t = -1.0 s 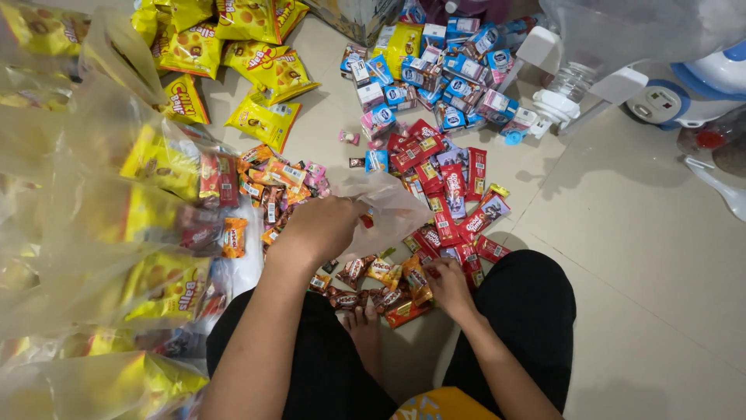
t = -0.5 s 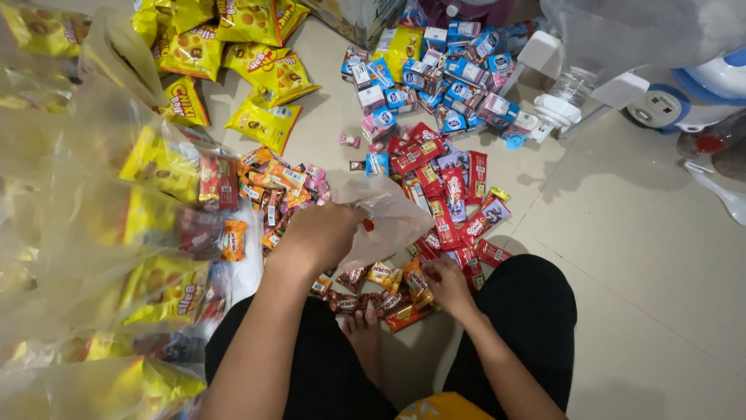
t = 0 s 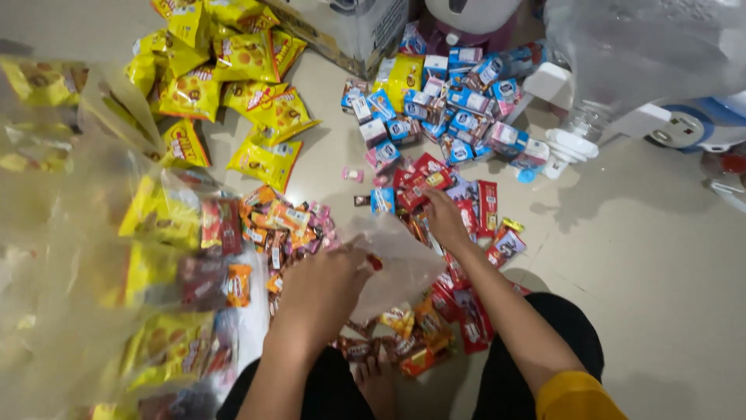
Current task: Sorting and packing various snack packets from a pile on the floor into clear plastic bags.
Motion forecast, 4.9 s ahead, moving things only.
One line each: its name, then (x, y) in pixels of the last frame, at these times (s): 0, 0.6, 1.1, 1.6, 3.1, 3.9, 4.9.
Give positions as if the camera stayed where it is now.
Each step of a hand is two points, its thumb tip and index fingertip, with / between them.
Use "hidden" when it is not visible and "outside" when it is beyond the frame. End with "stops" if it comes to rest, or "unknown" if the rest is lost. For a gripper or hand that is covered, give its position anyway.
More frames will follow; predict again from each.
clear plastic bag: (394, 267) (376, 258) (382, 268) (381, 266) (376, 282) (383, 273) (382, 269)
left hand: (368, 271)/(367, 264) (347, 265)/(337, 268) (362, 271)/(351, 279) (348, 267)/(353, 268) (328, 283)/(350, 243) (339, 287)/(364, 242) (336, 278)/(364, 231)
right hand: (427, 208)/(421, 192) (419, 181)/(412, 176) (425, 211)/(421, 210) (456, 229)/(462, 209) (348, 326)/(345, 312) (368, 318)/(363, 308) (403, 314)/(405, 283)

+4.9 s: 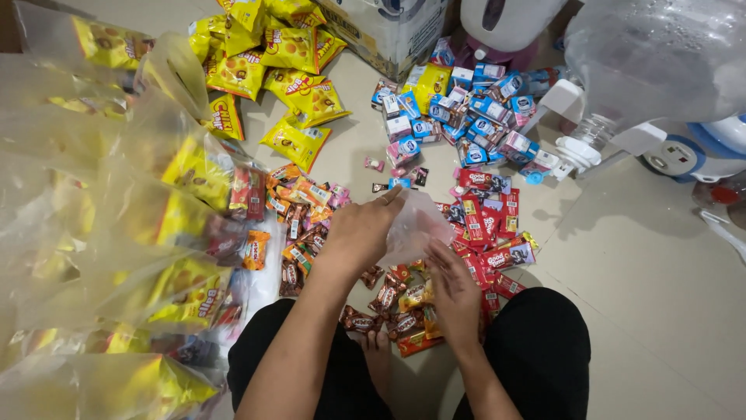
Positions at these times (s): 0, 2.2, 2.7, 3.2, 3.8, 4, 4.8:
yellow snack packet: (295, 141) (295, 141) (308, 138) (277, 114) (397, 219) (420, 219) (392, 233)
left hand: (371, 233)/(401, 196) (297, 123)/(272, 105) (304, 140)/(272, 123) (276, 126)/(261, 113) (367, 238)/(384, 205) (393, 235)/(405, 208) (377, 202)/(368, 195)

